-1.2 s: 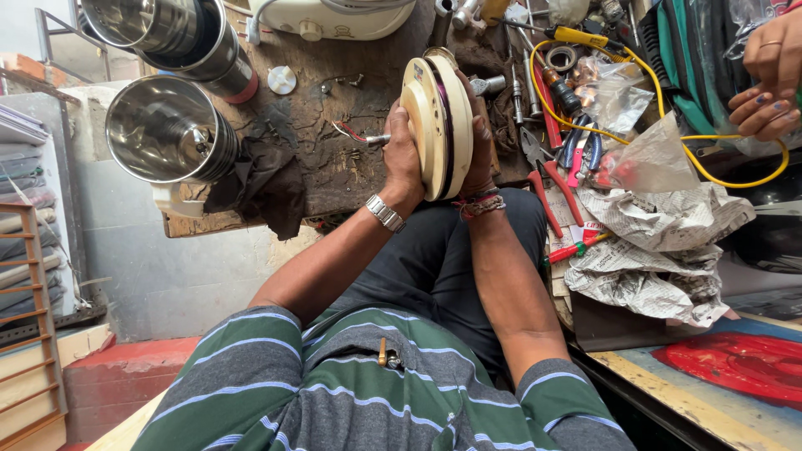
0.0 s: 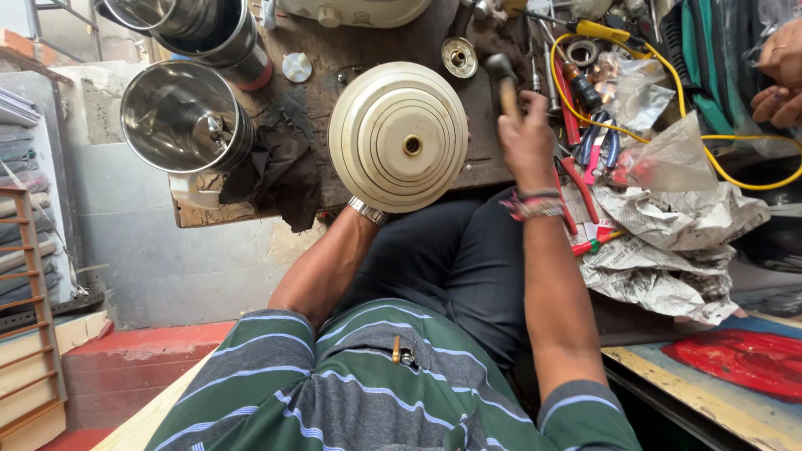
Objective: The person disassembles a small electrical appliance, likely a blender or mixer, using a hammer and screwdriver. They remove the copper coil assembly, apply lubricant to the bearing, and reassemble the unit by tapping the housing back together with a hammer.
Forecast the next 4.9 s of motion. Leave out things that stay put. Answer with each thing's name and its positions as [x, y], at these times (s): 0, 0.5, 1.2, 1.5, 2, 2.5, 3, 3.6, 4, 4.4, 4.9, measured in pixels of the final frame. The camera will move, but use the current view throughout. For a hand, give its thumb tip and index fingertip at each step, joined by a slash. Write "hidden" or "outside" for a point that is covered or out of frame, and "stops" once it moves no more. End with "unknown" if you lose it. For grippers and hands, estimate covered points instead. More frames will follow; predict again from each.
cream round motor housing: [399, 137] [404, 126] [402, 126] [397, 115] [394, 151] [411, 134] [403, 130] [394, 113] [386, 131] [393, 133] [388, 102]
wooden-handled ball-peen hammer: [508, 95] [524, 171] [520, 247] [451, 192] [427, 224] [414, 156] [437, 143] [504, 164] [481, 182] [476, 204] [508, 225]
left hand: [402, 118]/[443, 112] [414, 122]/[452, 113] [414, 108]/[459, 97] [404, 102]/[454, 92] [413, 113]/[456, 102] [421, 117]/[456, 102] [420, 114]/[455, 99] [405, 106]/[439, 92] [402, 104]/[436, 89] [400, 102]/[432, 90] [398, 104]/[429, 94]
right hand: [505, 118]/[525, 92] [500, 208]/[538, 168] [486, 249]/[503, 211] [451, 229]/[470, 182] [429, 238]/[443, 191] [420, 190]/[437, 140] [444, 182]/[463, 132] [504, 217]/[523, 180] [484, 214]/[513, 173] [474, 231]/[501, 192] [487, 251]/[519, 210]

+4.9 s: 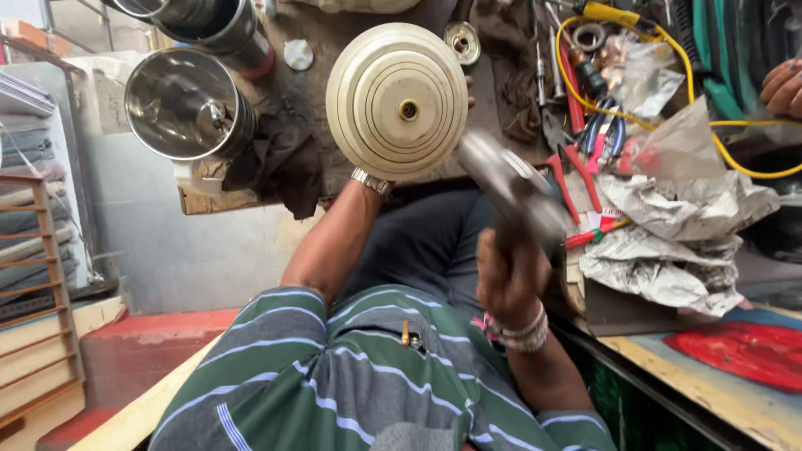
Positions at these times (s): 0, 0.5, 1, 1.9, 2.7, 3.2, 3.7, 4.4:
cream round motor housing: [396, 103] [383, 120] [391, 99] [448, 102] [448, 105] [431, 95] [432, 127] [430, 133]
wooden-handled ball-peen hammer: [513, 219] [537, 135] [562, 111] stops
left hand: [406, 105]/[436, 95] [391, 105]/[421, 97] [369, 88]/[397, 81] [448, 86]/[439, 52] [446, 85]/[435, 50] [408, 90]/[427, 89] [429, 116]/[452, 112] [425, 120]/[449, 109]
right hand: [492, 246]/[523, 205] [525, 167]/[544, 128] [466, 120]/[471, 89] [507, 109]/[482, 97] [505, 107]/[479, 105] [526, 134]/[515, 99] [527, 110]/[534, 94] [416, 187]/[467, 103]

